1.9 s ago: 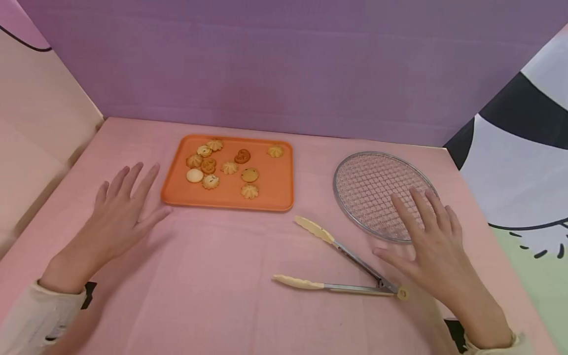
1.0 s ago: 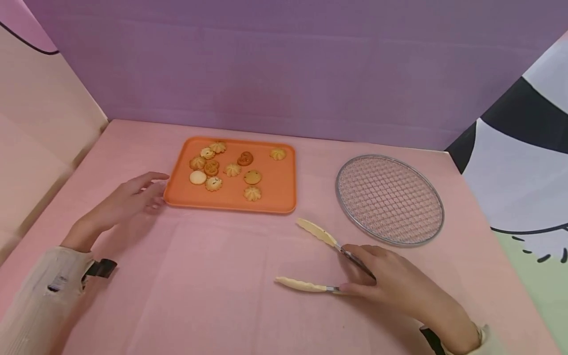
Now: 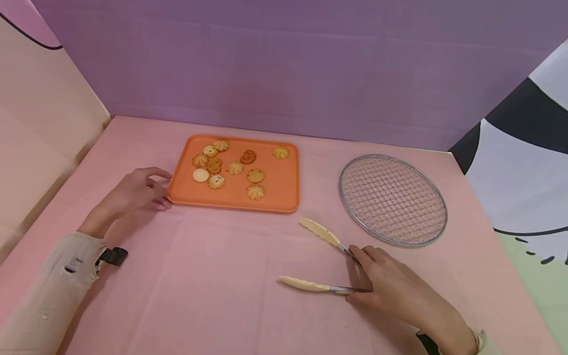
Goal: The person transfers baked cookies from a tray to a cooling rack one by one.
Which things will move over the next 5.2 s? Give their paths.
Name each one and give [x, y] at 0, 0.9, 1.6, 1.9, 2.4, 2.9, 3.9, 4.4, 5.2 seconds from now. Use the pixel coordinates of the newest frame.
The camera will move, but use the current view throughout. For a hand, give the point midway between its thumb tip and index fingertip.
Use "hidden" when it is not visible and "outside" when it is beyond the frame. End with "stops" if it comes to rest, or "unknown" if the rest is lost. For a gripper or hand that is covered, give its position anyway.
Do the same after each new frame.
metal tongs with cream tips: [337, 267] [329, 247] [320, 210] [314, 204] [297, 198] [288, 196] [300, 200] [315, 200] [342, 195]
golden ridged star cookie: [256, 192] [256, 192] [256, 192] [256, 192] [256, 192] [254, 191] [263, 193] [277, 191] [304, 181]
right hand: [357, 268] [353, 247] [342, 214] [336, 208] [319, 203] [310, 200] [324, 204] [337, 205] [365, 202]

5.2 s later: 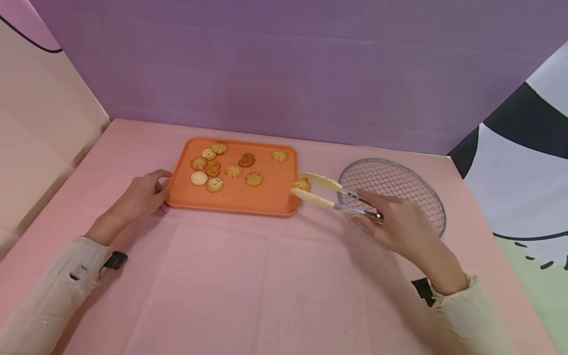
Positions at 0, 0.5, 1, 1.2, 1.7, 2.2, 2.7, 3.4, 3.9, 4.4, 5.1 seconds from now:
metal tongs with cream tips: [340, 198] [358, 192] [378, 186] [384, 186] [394, 184] [396, 185] [397, 182] [374, 185] [341, 192] [323, 199] [305, 194]
golden ridged star cookie: [302, 184] [321, 176] [344, 172] [351, 171] [364, 170] stops
right hand: [363, 206] [379, 201] [397, 196] [403, 195] [411, 194] [412, 194] [412, 192] [392, 194] [360, 198] [344, 206] [324, 200]

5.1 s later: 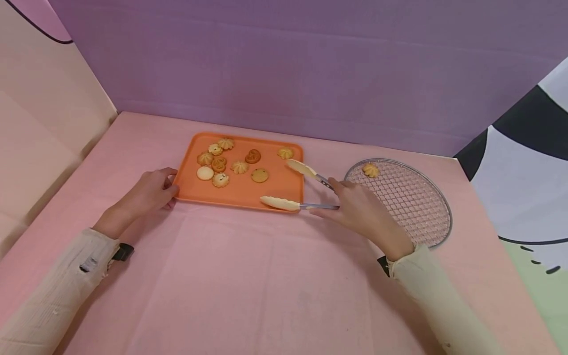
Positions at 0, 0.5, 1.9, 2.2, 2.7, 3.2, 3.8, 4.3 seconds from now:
metal tongs with cream tips: [311, 192] [298, 187] [300, 177] [307, 185] [322, 190] [335, 193] [355, 195] [374, 195]
flat round speckled cookie: [260, 176] [260, 176] [268, 166] [272, 176] [286, 180] [297, 181] [316, 179] [336, 177]
right hand: [330, 199] [318, 197] [318, 186] [324, 192] [339, 198] [352, 202] [370, 203] [391, 204]

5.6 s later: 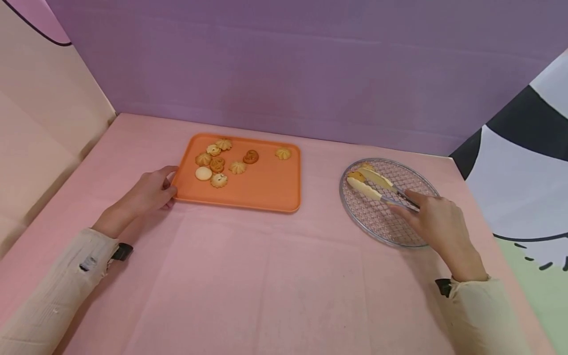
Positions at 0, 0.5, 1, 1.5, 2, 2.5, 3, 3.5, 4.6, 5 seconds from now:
metal tongs with cream tips: [390, 193] [390, 194] [390, 192] [385, 192] [371, 195] [352, 197] [332, 192] [319, 183] [308, 165] [308, 162]
right hand: [405, 201] [404, 201] [405, 201] [401, 201] [389, 203] [370, 203] [349, 196] [336, 189] [328, 175] [327, 174]

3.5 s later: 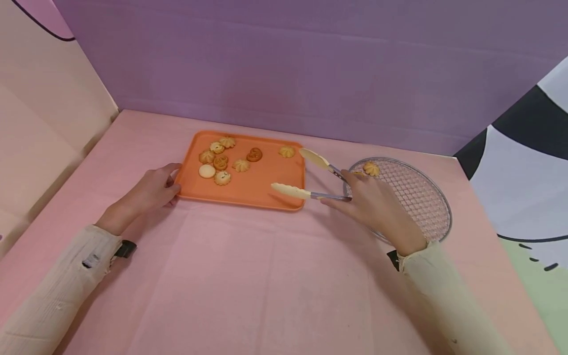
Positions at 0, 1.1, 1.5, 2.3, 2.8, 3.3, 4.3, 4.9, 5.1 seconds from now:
metal tongs with cream tips: [323, 182] [312, 164] [312, 161] [310, 161] [310, 163] [312, 164] [326, 174] [341, 178] [348, 180]
golden ridged star cookie: [287, 152] [287, 152] [287, 152] [284, 152] [284, 153] [283, 154] [294, 162] [306, 162] [313, 163]
right hand: [340, 189] [332, 175] [331, 173] [328, 173] [328, 174] [331, 176] [345, 185] [360, 188] [364, 187]

